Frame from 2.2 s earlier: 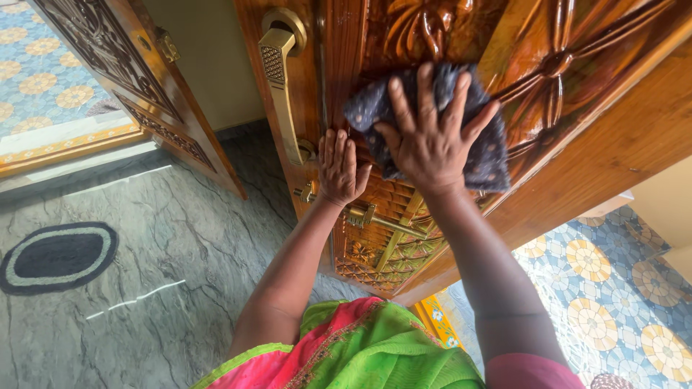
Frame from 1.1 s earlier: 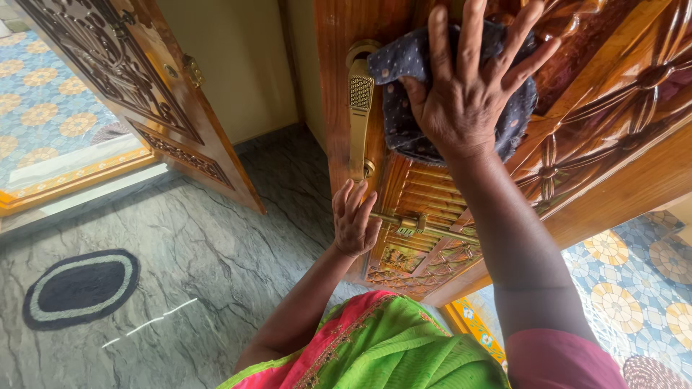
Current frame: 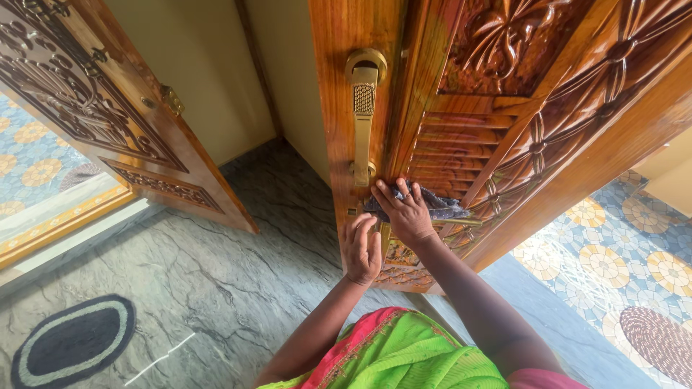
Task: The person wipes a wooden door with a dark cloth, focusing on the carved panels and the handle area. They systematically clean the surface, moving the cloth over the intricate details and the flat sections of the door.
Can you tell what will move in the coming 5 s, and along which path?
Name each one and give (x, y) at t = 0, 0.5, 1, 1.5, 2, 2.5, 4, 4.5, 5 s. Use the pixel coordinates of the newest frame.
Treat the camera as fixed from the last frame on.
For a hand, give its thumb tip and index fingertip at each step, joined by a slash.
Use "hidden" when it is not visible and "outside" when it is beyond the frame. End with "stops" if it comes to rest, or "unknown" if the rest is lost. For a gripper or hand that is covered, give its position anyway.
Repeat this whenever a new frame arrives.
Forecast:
dark dotted cloth: (417, 203) (378, 229) (329, 233) (305, 91) (310, 148) (316, 178) (407, 171) (410, 205) (442, 68)
left hand: (376, 232)/(374, 220) (382, 244)/(387, 237) (314, 234)/(332, 213) (335, 109)/(322, 83) (339, 150)/(336, 135) (339, 185)/(338, 172) (434, 180)/(422, 155) (428, 222)/(423, 202) (487, 94)/(478, 52)
right hand: (388, 210)/(375, 189) (389, 240)/(383, 224) (373, 275)/(368, 251) (447, 144)/(478, 112) (449, 150)/(481, 118) (451, 144)/(485, 114) (463, 145)/(481, 122) (462, 144)/(483, 114) (473, 143)/(483, 115)

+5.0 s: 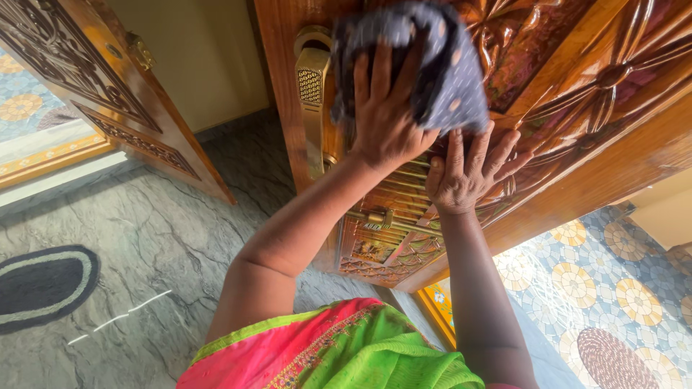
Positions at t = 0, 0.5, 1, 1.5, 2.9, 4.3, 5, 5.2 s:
dark dotted cloth: (411, 69) (397, 160) (384, 208) (389, 158) (394, 214) (549, 232) (421, 163) (412, 192)
left hand: (455, 104)/(450, 57) (428, 179)/(428, 147) (394, 225)/(395, 214) (421, 178)/(418, 155) (395, 234)/(393, 221) (388, 178)/(388, 143) (362, 197)/(349, 163) (364, 194)/(356, 158)
right hand: (441, 153)/(458, 125) (450, 184)/(482, 145) (452, 179)/(480, 136) (449, 181)/(477, 142) (447, 176)/(478, 142) (449, 176)/(490, 135) (361, 161)/(392, 131) (363, 189)/(378, 167)

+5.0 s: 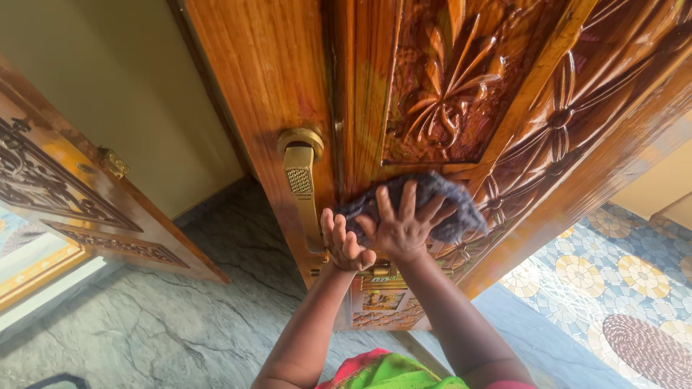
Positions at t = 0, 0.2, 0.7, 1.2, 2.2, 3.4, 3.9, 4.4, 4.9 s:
dark dotted cloth: (416, 209) (413, 234) (437, 217) (508, 114) (462, 230) (493, 236) (564, 207) (637, 93) (476, 207)
left hand: (370, 257)/(349, 230) (371, 254)/(355, 223) (375, 230)/(370, 203) (370, 228)/(364, 208) (374, 240)/(365, 220) (374, 237)/(364, 218) (375, 236)/(365, 218) (373, 244)/(363, 226) (377, 247)/(367, 228)
right hand: (358, 220)/(381, 186) (364, 242)/(374, 219) (387, 226)/(404, 198) (444, 121)/(493, 56) (417, 232)/(442, 211) (449, 247)/(463, 225) (528, 188)/(580, 180) (572, 59)/(643, 9) (415, 208)/(473, 187)

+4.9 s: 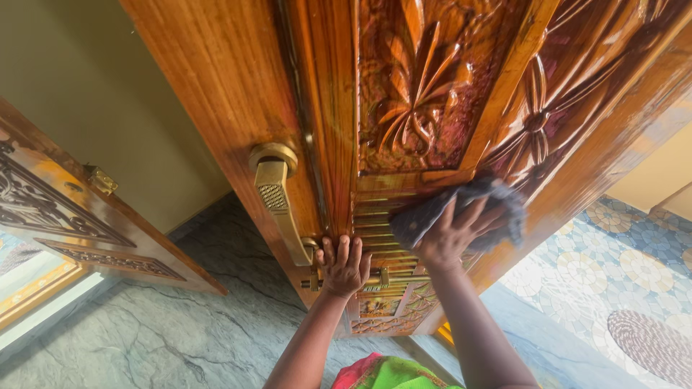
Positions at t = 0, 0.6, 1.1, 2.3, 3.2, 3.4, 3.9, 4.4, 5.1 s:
dark dotted cloth: (460, 215) (421, 231) hidden (366, 276) (253, 291) (199, 219) (277, 237) (280, 270) (353, 224)
left hand: (368, 254)/(357, 237) (362, 279)/(352, 252) (341, 306)/(336, 282) (335, 320)/(343, 313) (239, 296)/(252, 267) (224, 248)/(210, 209) (299, 255)/(307, 227) (306, 272)/(285, 257) (390, 228)/(385, 197)
right hand: (401, 216)/(455, 196) (376, 246)/(385, 220) unknown

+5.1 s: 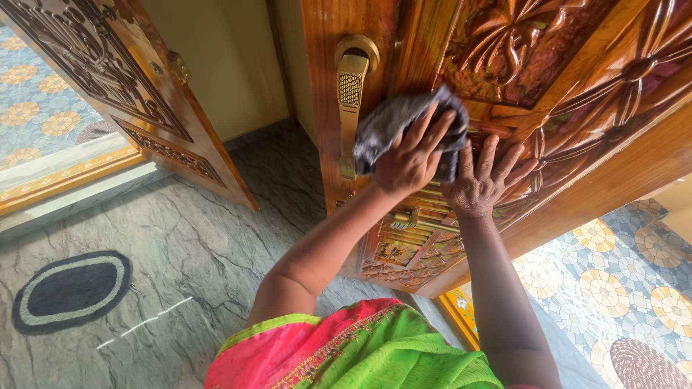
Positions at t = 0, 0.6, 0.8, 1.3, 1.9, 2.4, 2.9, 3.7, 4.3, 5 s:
dark dotted cloth: (409, 132) (392, 141) (388, 164) (399, 199) (436, 43) (398, 165) (397, 195) (453, 63) (418, 189) (431, 206)
left hand: (442, 143)/(447, 111) (424, 149)/(423, 124) (415, 173)/(415, 151) (427, 211)/(427, 186) (490, 53)/outside (427, 178)/(441, 158) (416, 210)/(430, 195) (496, 97)/(518, 47) (449, 200)/(460, 187) (444, 228)/(451, 203)
right hand: (444, 161)/(467, 138) (451, 170)/(462, 148) (452, 169)/(463, 148) (459, 162)/(469, 142) (464, 159)/(471, 140) (472, 178)/(480, 160) (483, 167)/(489, 150) (488, 169)/(492, 154) (479, 186)/(489, 173) (449, 222)/(462, 207)

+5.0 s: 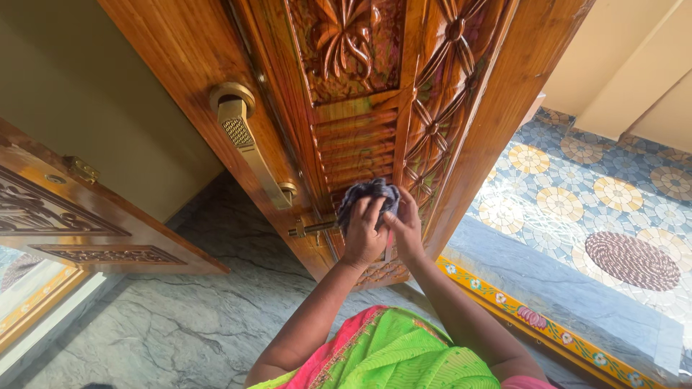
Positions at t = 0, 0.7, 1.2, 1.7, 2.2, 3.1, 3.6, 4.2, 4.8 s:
dark dotted cloth: (368, 203) (413, 60) (378, 180) (384, 183) (455, 45) (404, 192) (391, 67) (353, 185) (355, 198)
left hand: (387, 218)/(382, 194) (329, 144)/(312, 114) (327, 157)/(310, 122) (328, 158)/(310, 132) (325, 164)/(309, 142) (326, 165)/(310, 142) (322, 175)/(312, 151) (310, 204)/(296, 176) (334, 233)/(319, 210)
right hand: (389, 211)/(397, 192) (351, 87)/(378, 40) (335, 199)/(339, 176) (349, 196)/(353, 167) (414, 36)/outside (367, 206)/(377, 179) (323, 55)/outside (314, 207)/(307, 180) (332, 216)/(322, 197)

